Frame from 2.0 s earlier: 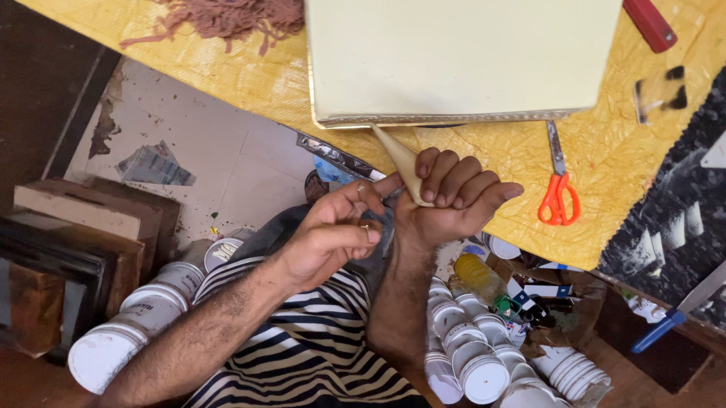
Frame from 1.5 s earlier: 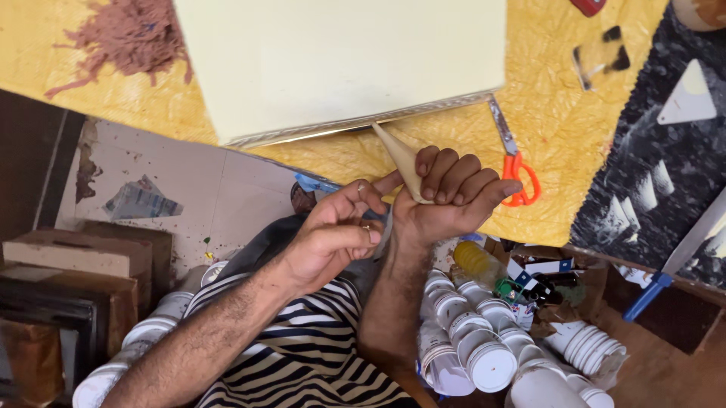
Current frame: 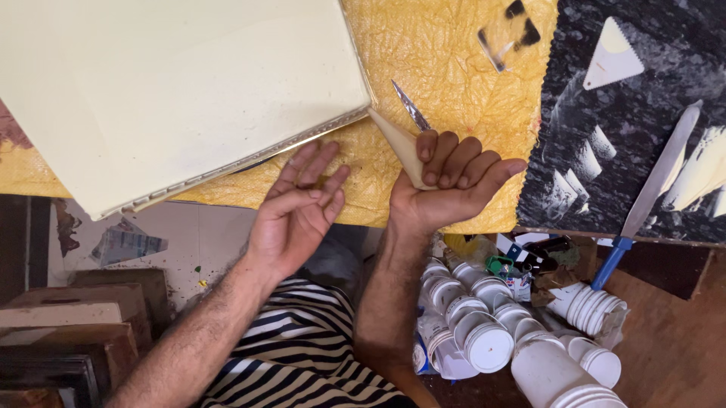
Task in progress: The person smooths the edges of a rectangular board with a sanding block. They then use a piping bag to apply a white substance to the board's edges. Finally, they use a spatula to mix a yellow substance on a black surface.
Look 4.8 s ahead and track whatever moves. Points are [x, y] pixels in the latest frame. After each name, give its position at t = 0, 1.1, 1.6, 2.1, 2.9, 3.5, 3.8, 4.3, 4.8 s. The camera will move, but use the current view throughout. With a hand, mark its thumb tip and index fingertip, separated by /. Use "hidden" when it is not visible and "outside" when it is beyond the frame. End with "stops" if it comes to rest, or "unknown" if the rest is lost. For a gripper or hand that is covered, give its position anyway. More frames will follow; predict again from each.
square cream-frosted cake on gold board: [181, 88] [174, 86] [174, 93] [174, 93] [174, 93] [199, 100] [189, 132] [192, 120] [192, 120]
cream-filled piping bag: [403, 147] [251, 217] [197, 220] [298, 195] [453, 161] [359, 230] [296, 244] [251, 233] [330, 190]
left hand: [318, 196]/[316, 143] [216, 218]/[198, 154] [212, 286]/[225, 209] [289, 273]/[308, 194] [345, 209]/[346, 151] [246, 257]/[230, 171] [237, 265]/[223, 181] [250, 285]/[258, 218] [316, 255]/[329, 183]
right hand: [527, 168]/[467, 188] [366, 227]/[314, 252] [296, 224]/[266, 246] [416, 218]/[363, 235] [542, 182]/[506, 188] [458, 230]/[421, 240] [402, 214]/[360, 263] [355, 208]/[320, 251] [449, 188]/[402, 219]

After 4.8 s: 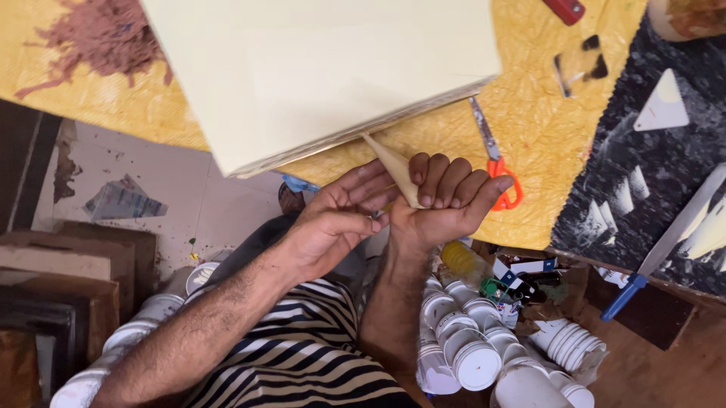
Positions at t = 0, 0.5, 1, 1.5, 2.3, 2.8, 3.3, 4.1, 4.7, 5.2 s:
square cream-frosted cake on gold board: [323, 68] [323, 68] [304, 36] [331, 45] outside stops
cream-filled piping bag: [395, 168] [454, 153] [522, 182] [371, 222] [310, 191] [380, 174] [452, 152] [536, 129] outside outside
pinkish-brown stringy rag: [104, 40] [104, 40] [104, 40] [104, 40] [104, 40] [104, 40] [104, 40] [104, 40] [104, 40] [188, 104]
left hand: [371, 228]/[392, 162] [433, 205]/[456, 143] [387, 205]/[384, 127] [295, 224]/[289, 139] [285, 262]/[303, 188] [350, 247]/[375, 171] [430, 218]/[455, 147] [338, 209]/[337, 186] [166, 28]/[109, 3] [195, 68]/[205, 87]
right hand: [516, 184]/[461, 207] [580, 174]/[521, 192] [597, 206]/[572, 217] [471, 209]/[433, 247] [399, 191]/[359, 221] [491, 191]/[441, 212] [571, 174]/[515, 191] [561, 89]/[555, 94] [465, 202]/[454, 191] [353, 244]/[363, 222]

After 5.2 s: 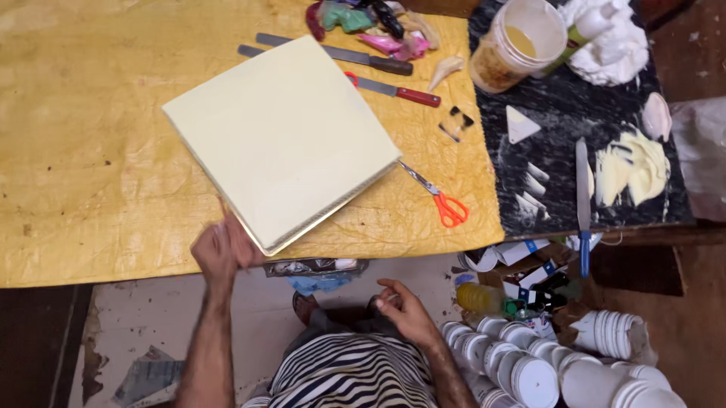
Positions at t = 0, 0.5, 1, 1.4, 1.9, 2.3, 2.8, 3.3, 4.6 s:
pinkish-brown stringy rag: [238, 241] [452, 327] [530, 343] [526, 350] [516, 350] [533, 357] [532, 355] [496, 309] [492, 242]
blue-handled spatula: [583, 202] [583, 202] [583, 202] [583, 202] [583, 202] [583, 202] [583, 202] [583, 202] [555, 230]
left hand: [221, 225]/[228, 237] [443, 355]/[427, 295] [475, 299]/[477, 293] [483, 297]/[503, 310] [501, 302]/[509, 298] [499, 317]/[491, 283] [528, 374]/[527, 337] [480, 286]/[481, 277] [418, 233]/[412, 230]
right hand: [378, 300]/[376, 283] [449, 326]/[427, 284] [471, 323]/[479, 303] [494, 352]/[514, 309] [529, 319]/[517, 293] [512, 354]/[513, 311] [519, 328]/[485, 306] [456, 299]/[454, 283] [565, 283]/[578, 260]

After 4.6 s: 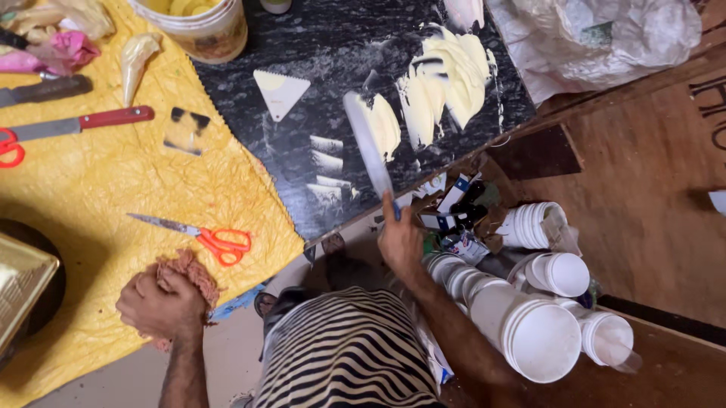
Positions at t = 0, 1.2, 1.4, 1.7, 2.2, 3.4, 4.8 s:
pinkish-brown stringy rag: [184, 283] [184, 285] [187, 279] [184, 279] [179, 282] [178, 293] [170, 291]
blue-handled spatula: [372, 159] [390, 144] [412, 149] [469, 128] [434, 124] hidden [350, 136]
white triangular scraper: [279, 92] [279, 92] [279, 92] [279, 92] [279, 92] [292, 95] [171, 143]
left hand: [166, 274]/[160, 274] [167, 286]/[156, 279] [167, 289]/[157, 280] [168, 286]/[158, 277] [159, 276]/[150, 270] [167, 280]/[150, 279] [160, 277]/[141, 276]
right hand: [387, 223]/[390, 191] [417, 215]/[421, 187] [430, 204]/[427, 177] [475, 179]/[474, 174] [448, 185]/[451, 157] [303, 100]/[306, 91] [190, 144]/[173, 111]

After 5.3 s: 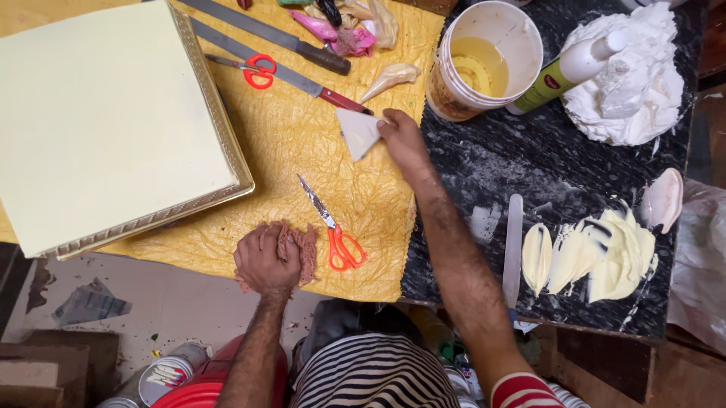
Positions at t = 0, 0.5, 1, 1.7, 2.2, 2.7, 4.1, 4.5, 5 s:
pinkish-brown stringy rag: [286, 249] [288, 249] [286, 251] [286, 243] [279, 236] [279, 241] stops
blue-handled spatula: [513, 256] [513, 256] [506, 271] [647, 340] [614, 305] [515, 281] [601, 268] [530, 284] [487, 307]
left hand: [288, 238]/[279, 225] [288, 236]/[280, 223] [286, 238]/[276, 226] [276, 234]/[273, 225] [266, 229]/[259, 229] [270, 226]/[262, 229] stops
right hand: [379, 121]/[384, 108] [467, 287]/[481, 268] [485, 331]/[511, 310] [603, 387]/[622, 369] [614, 360]/[624, 339] [504, 329]/[522, 310] [578, 297]/[599, 288] [514, 330]/[536, 313] [483, 354]/[476, 330]

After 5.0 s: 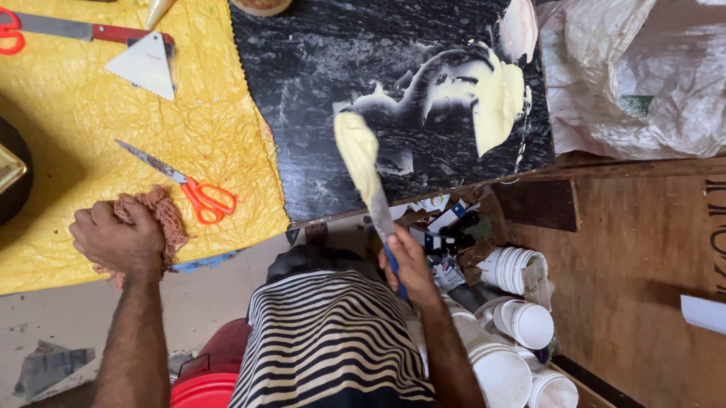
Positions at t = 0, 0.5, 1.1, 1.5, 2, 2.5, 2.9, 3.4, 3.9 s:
pinkish-brown stringy rag: [150, 224] [150, 225] [140, 237] [138, 223] [144, 227] [142, 223] [145, 220] [144, 220] [139, 215]
blue-handled spatula: [373, 193] [421, 162] [419, 158] [440, 158] [371, 171] [385, 152] [430, 157] [367, 155] [414, 168]
left hand: [127, 212]/[123, 220] [128, 211]/[121, 218] [125, 217]/[104, 214] [134, 219]/[115, 218] stops
right hand: [391, 238]/[381, 220] [430, 217]/[433, 188] [429, 216]/[433, 184] [448, 211]/[455, 183] [383, 206]/[391, 180] [402, 209]/[402, 183] [439, 206]/[448, 181] [378, 200]/[389, 174] [420, 208]/[426, 183]

